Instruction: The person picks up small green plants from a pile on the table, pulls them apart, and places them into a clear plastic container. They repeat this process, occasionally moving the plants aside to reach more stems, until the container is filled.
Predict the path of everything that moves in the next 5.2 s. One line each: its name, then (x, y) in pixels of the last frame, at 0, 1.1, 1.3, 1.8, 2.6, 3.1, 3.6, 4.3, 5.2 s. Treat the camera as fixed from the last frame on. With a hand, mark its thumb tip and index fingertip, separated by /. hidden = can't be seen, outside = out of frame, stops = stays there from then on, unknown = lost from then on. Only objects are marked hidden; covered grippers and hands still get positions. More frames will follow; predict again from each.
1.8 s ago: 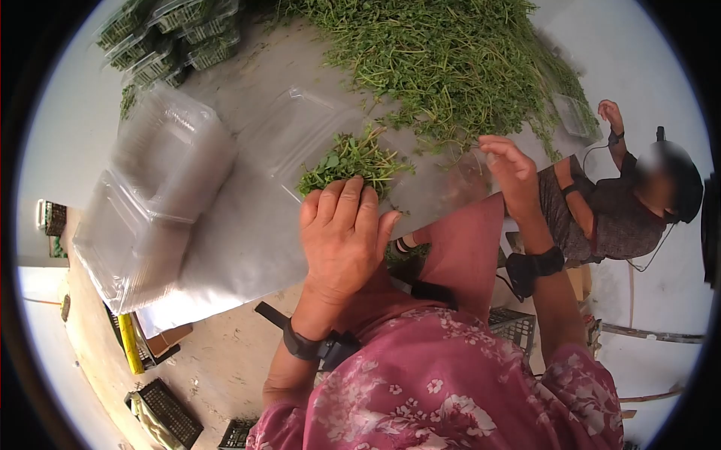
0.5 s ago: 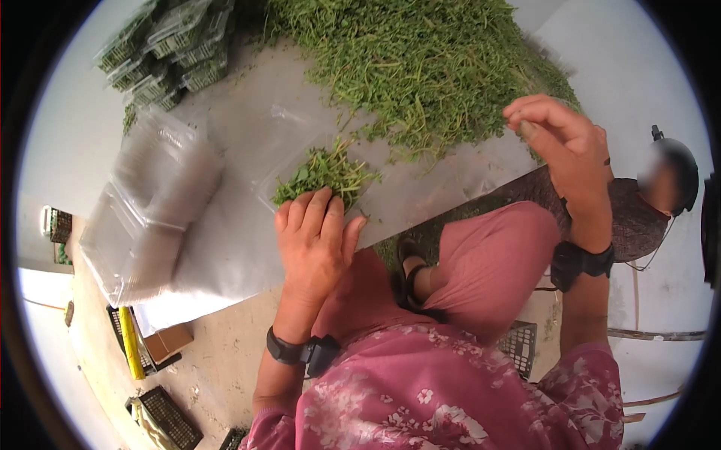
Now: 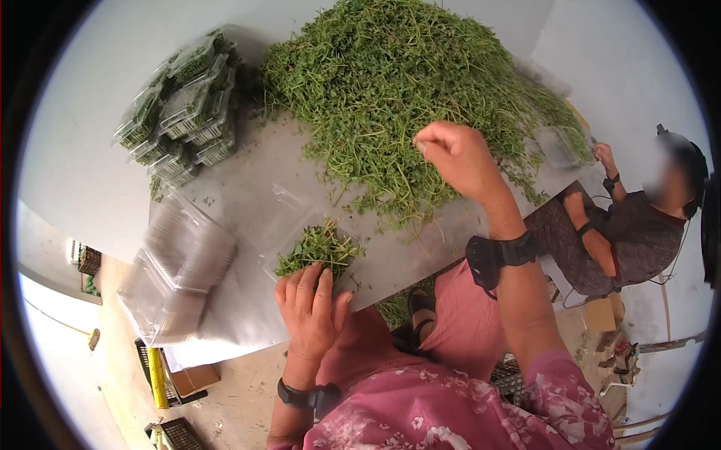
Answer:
green plant sprig: hidden (407, 181) (402, 184) (335, 240) hidden hidden hidden hidden hidden
green plant sprig: hidden hidden hidden hidden hidden (392, 198) (397, 188) (326, 203) hidden
left hand: (347, 292)/(327, 270) (355, 297)/(332, 274) (354, 300)/(331, 276) (313, 293)/(287, 268) (345, 290)/(329, 269) (345, 291)/(329, 271) (343, 294)/(331, 273) (336, 306)/(317, 282) (362, 285)/(325, 243)
right hand: (420, 143)/(419, 141) (407, 161)/(409, 170) (402, 163)/(402, 170) (337, 219)/(335, 224) (422, 186)/(415, 180) (416, 199)/(392, 191) (410, 186)/(399, 179) (350, 206)/(339, 190) (441, 207)/(431, 202)

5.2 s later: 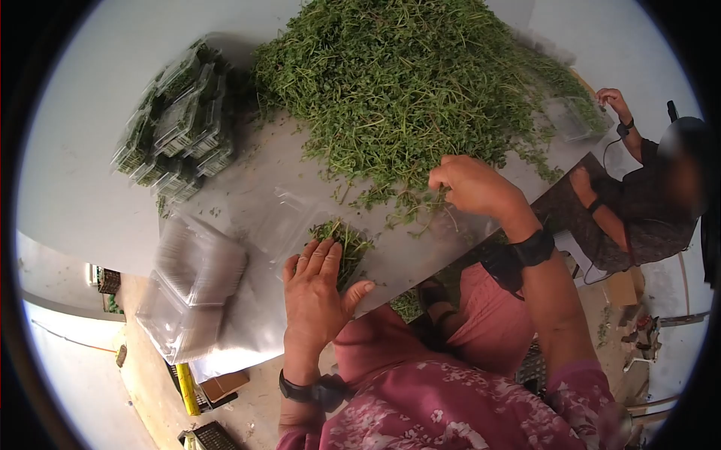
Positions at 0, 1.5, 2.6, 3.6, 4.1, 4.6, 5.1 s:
green plant sprig: (436, 198) (320, 243) hidden hidden hidden hidden hidden
green plant sprig: hidden hidden hidden (365, 195) (342, 231) (330, 249) hidden
left hand: (374, 285)/(333, 244) (308, 289)/(271, 267) (370, 282)/(347, 249) (363, 281)/(345, 250) (333, 267)/(313, 243) (305, 253)/(306, 250) (299, 257)/(288, 242)
right hand: (451, 194)/(439, 189) (328, 239)/(312, 232) (407, 153)/(407, 150) (369, 179)/(372, 181) (356, 224)/(355, 220) (353, 244)/(351, 239) (341, 220)/(331, 197)

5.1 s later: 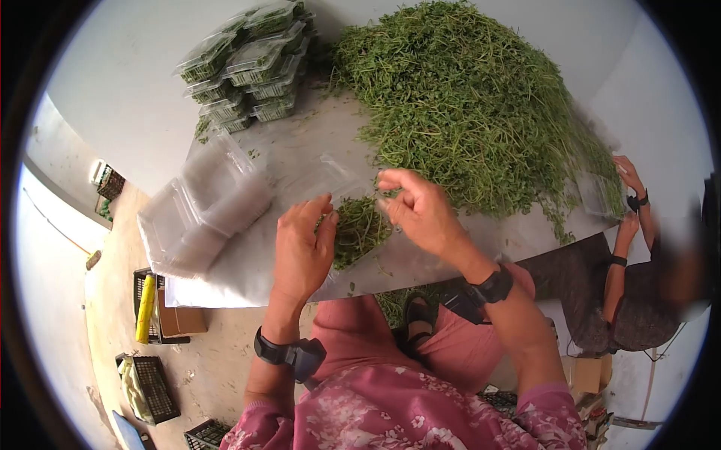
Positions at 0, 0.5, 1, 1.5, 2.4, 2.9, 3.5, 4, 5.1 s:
small bunch of green sprigs: hidden hidden (443, 189) (455, 177) (429, 186) (438, 178) (381, 190) hidden hidden
left hand: (332, 216)/(327, 199) (356, 245)/(352, 226) (354, 248)/(356, 228) (353, 236)/(351, 216) (361, 248)/(360, 231) (349, 234)/(351, 221) (303, 219)/(303, 204) (376, 256)/(363, 220) (348, 198)/(358, 181)
right hand: (382, 198)/(381, 176) (473, 159)/(473, 161) (438, 177)/(455, 184) (456, 163)/(472, 176) (424, 184)/(435, 183) (438, 161)/(444, 169) (389, 187)/(387, 174) (418, 172)/(416, 166) (483, 207)/(468, 197)

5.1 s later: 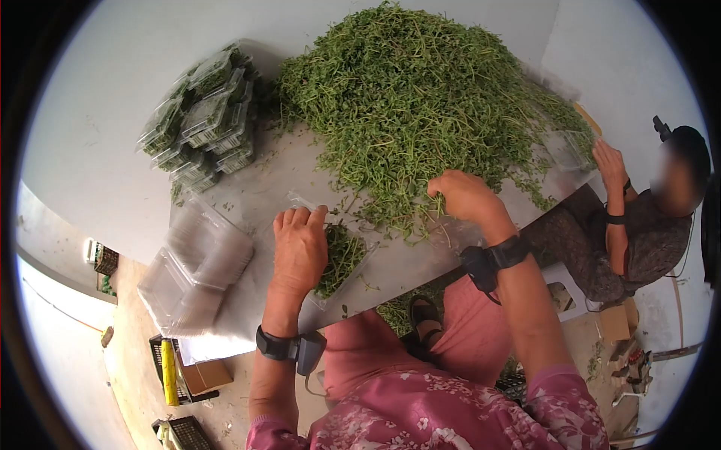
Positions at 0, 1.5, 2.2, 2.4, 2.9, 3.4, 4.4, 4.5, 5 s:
green plant sprig: (437, 205) (342, 212) (337, 212) (334, 217) hidden hidden hidden hidden hidden
green plant sprig: hidden hidden hidden hidden hidden (379, 213) (334, 213) (326, 233) hidden
left hand: (317, 229)/(322, 210) (296, 260)/(294, 244) (326, 280)/(327, 271) (312, 277)/(314, 264) (339, 267)/(324, 238) (361, 287)/(340, 250) (322, 278)/(292, 245) (307, 276)/(278, 247) (358, 285)/(335, 244)
right hand: (451, 200)/(434, 195) (356, 199)/(349, 189) (352, 210)/(346, 207) (342, 217)/(338, 209) (366, 194)/(362, 191) (389, 215)/(379, 204) (340, 216)/(338, 210) (333, 226)/(328, 217) (387, 184)/(385, 184)

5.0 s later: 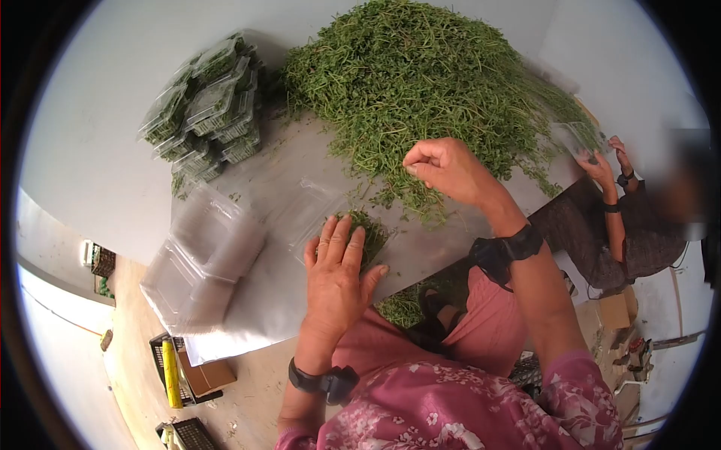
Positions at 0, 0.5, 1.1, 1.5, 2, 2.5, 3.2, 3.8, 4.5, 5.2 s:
green plant sprig: hidden hidden hidden (419, 172) (413, 168) (350, 221) hidden hidden hidden hidden
green plant sprig: hidden hidden hidden hidden hidden hidden hidden hidden (402, 171) (415, 181)
left hand: (383, 270)/(358, 228) (377, 278)/(364, 241) (374, 279)/(364, 240) (374, 279)/(362, 240) (378, 280)/(360, 234) (325, 276)/(301, 243) (357, 264)/(332, 243) (362, 260)/(360, 245) (357, 250)/(357, 245) (360, 254)/(360, 242)
right hand: (410, 167)/(407, 167) (439, 194)/(445, 191) (434, 165)/(427, 155) (433, 174)/(421, 169) (413, 161)/(412, 158) (357, 221)/(345, 205) (389, 176)/(388, 171) (422, 186)/(418, 181) (400, 169)/(413, 163) (417, 174)/(416, 174)

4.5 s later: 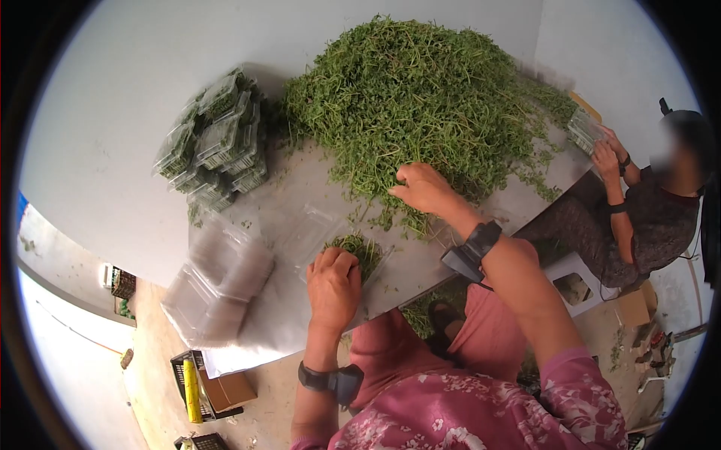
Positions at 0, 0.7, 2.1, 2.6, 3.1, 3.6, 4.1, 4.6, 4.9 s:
green plant sprig: (397, 191) (404, 201) (352, 257) hidden hidden hidden hidden hidden hidden
green plant sprig: hidden hidden hidden hidden (440, 193) (431, 189) (348, 245) hidden hidden
left hand: (354, 269)/(354, 264) (357, 272)/(356, 261) (346, 283)/(344, 272) (356, 274)/(356, 261) (360, 272)/(360, 264) (357, 276)/(362, 262) (322, 269)/(315, 251) (378, 294)/(362, 261) (372, 295)/(363, 261)
right hand: (394, 190)/(407, 182) (405, 194)/(406, 194) (357, 255)/(355, 246) (377, 236)/(369, 227) (459, 194)/(442, 185) (431, 179)/(430, 175) (357, 234)/(347, 224) (401, 236)/(398, 235) (399, 202)/(401, 200)

